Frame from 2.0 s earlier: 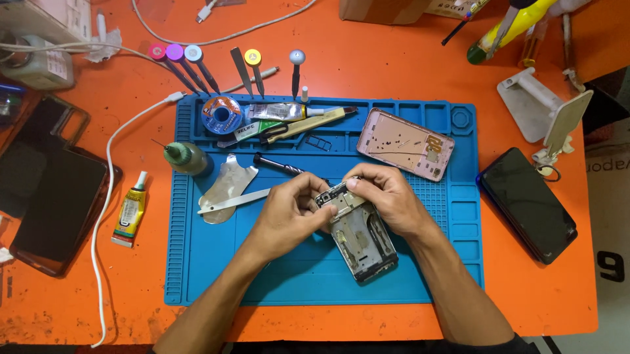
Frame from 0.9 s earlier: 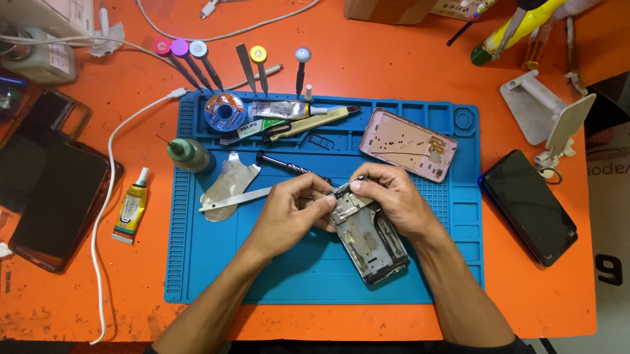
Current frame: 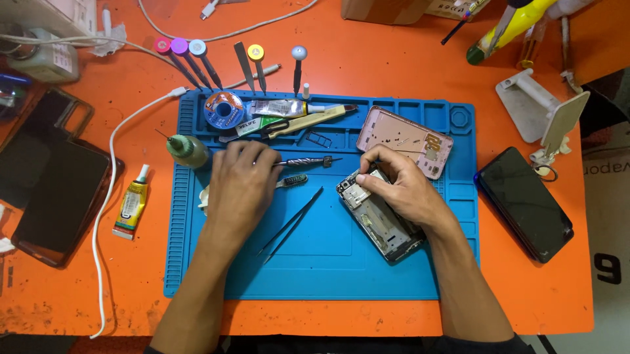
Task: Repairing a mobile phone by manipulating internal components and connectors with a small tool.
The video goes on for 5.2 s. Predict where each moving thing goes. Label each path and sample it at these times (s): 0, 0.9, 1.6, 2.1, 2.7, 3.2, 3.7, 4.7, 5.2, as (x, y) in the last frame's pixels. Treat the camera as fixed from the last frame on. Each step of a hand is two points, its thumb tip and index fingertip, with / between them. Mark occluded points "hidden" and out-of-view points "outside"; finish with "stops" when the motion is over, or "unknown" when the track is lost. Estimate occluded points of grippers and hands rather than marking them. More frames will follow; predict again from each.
opened phone chassis: (382, 217) (379, 217) (378, 217) (378, 219) (385, 228) (378, 234) (384, 234) (376, 227) (367, 222)
silver precision screwdriver with black cap: (298, 162) (292, 175) (321, 195) (300, 108) (297, 141) (296, 133) (355, 120) (285, 156) (282, 161)
left hand: (277, 166)/(277, 161) (274, 184)/(277, 181) (307, 202)/(308, 202) (281, 106)/(284, 91) (307, 158)/(309, 111) (311, 147)/(276, 95) (360, 130)/(348, 96) (298, 158)/(249, 123) (297, 165)/(252, 131)
right hand: (362, 180)/(360, 170) (357, 180)/(360, 171) (355, 180)/(357, 171) (353, 181)/(357, 170) (355, 194)/(355, 189) (344, 203)/(341, 191) (348, 205)/(347, 194) (351, 187)/(342, 181) (346, 183)/(337, 178)

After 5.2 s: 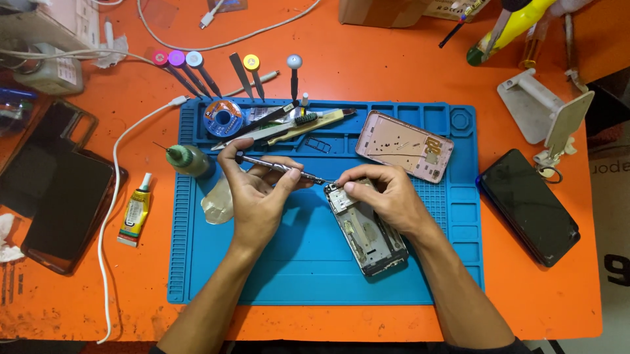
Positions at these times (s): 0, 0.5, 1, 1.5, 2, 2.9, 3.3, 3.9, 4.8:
silver precision screwdriver with black cap: (281, 168) (283, 170) (285, 177) (287, 184) (296, 188) (327, 197) (327, 193) (328, 195) (336, 198)
left hand: (296, 172)/(250, 138) (301, 176)/(255, 143) (308, 185)/(258, 161) (309, 183)/(270, 162) (324, 185)/(293, 170) (343, 196)/(345, 191) (327, 190)/(340, 183) (340, 196)/(339, 190) (333, 199)/(333, 197)
right hand: (345, 189)/(336, 184) (339, 191)/(337, 185) (338, 198)/(339, 183) (343, 199)/(341, 177) (343, 200)/(342, 172) (344, 202)/(344, 171) (344, 208)/(344, 175) (345, 207)/(344, 177) (349, 206)/(345, 176)

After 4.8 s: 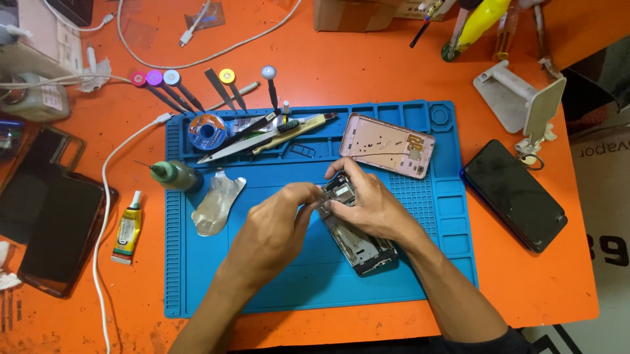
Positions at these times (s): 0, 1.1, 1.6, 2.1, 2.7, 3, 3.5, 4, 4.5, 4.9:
silver precision screwdriver with black cap: (317, 202) (284, 180) (320, 133) (259, 168) (265, 187) (268, 188) (273, 186) (273, 188) (289, 203) (306, 205)
left hand: (315, 203)/(314, 201) (295, 183)/(274, 161) (325, 139)/(309, 115) (273, 169)/(229, 144) (277, 188)/(240, 165) (281, 189)/(245, 167) (285, 187)/(250, 168) (285, 188)/(250, 170) (306, 201)/(284, 188) (313, 208)/(300, 213)
right hand: (334, 208)/(329, 179) (333, 213)/(329, 188) (330, 213)/(325, 190) (327, 204)/(325, 189) (329, 191)/(328, 178) (329, 190)/(329, 177) (328, 192)/(326, 178) stops

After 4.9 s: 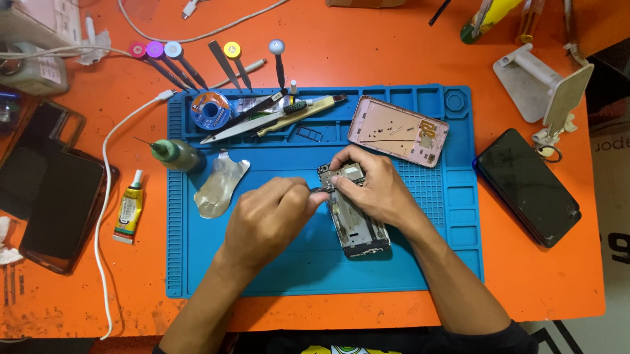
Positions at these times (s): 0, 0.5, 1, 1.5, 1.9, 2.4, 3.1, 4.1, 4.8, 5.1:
silver precision screwdriver with black cap: (313, 191) (304, 190) (304, 188) (298, 187) (310, 189) (314, 188) (293, 166) (279, 133) (273, 157) (273, 160)
left hand: (321, 194)/(306, 198) (309, 193)/(321, 181) (309, 197)/(316, 176) (315, 187)/(301, 177) (310, 187)/(304, 192) (312, 190)/(307, 193) (295, 171)/(279, 150) (290, 134)/(252, 105) (281, 156)/(245, 132) (284, 159)/(248, 138)

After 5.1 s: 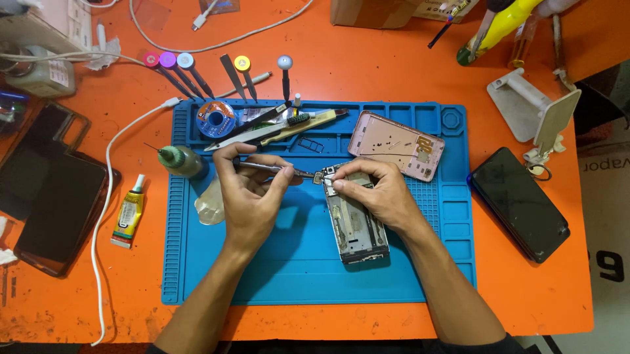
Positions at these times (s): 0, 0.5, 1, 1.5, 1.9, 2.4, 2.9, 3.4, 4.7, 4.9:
silver precision screwdriver with black cap: (278, 169) (280, 176) (279, 184) (289, 190) (303, 196) (297, 196) (295, 194) (298, 197) stops
left hand: (288, 168)/(254, 147) (295, 179)/(260, 158) (295, 181)/(261, 161) (302, 188)/(283, 170) (314, 197)/(313, 183) (304, 196)/(296, 194) (304, 195)/(295, 189) (311, 200)/(308, 184) (302, 200)/(301, 200) (299, 202)/(296, 198)

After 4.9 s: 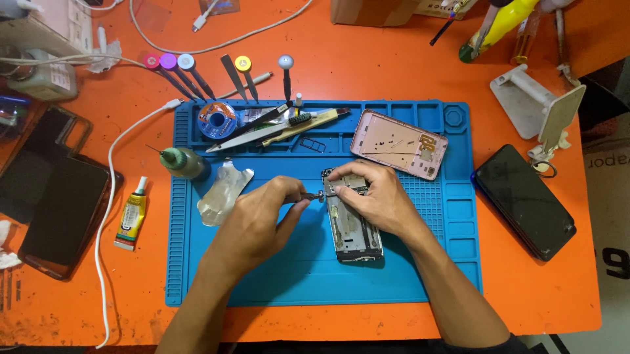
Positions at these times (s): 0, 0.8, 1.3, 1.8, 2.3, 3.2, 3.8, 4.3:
opened phone chassis: (353, 214) (361, 223) (363, 225) (357, 214) (359, 214) (359, 219) (359, 216) (357, 221)
silver precision screwdriver with black cap: (305, 197) (334, 137) (344, 134) (270, 171) (273, 172) (280, 174) (270, 173) (281, 179)
left hand: (302, 202)/(299, 198) (340, 142)/(326, 117) (347, 141)/(337, 111) (280, 173)/(240, 144) (283, 174)/(246, 147) (291, 182)/(254, 155) (283, 173)/(243, 155) (292, 177)/(266, 160)
right hand: (339, 190)/(329, 180) (338, 199)/(334, 192) (342, 196)/(335, 191) (343, 188)/(335, 179) (343, 184)/(336, 175) (333, 190)/(333, 182) (340, 186)/(335, 178) (338, 190)/(329, 185)

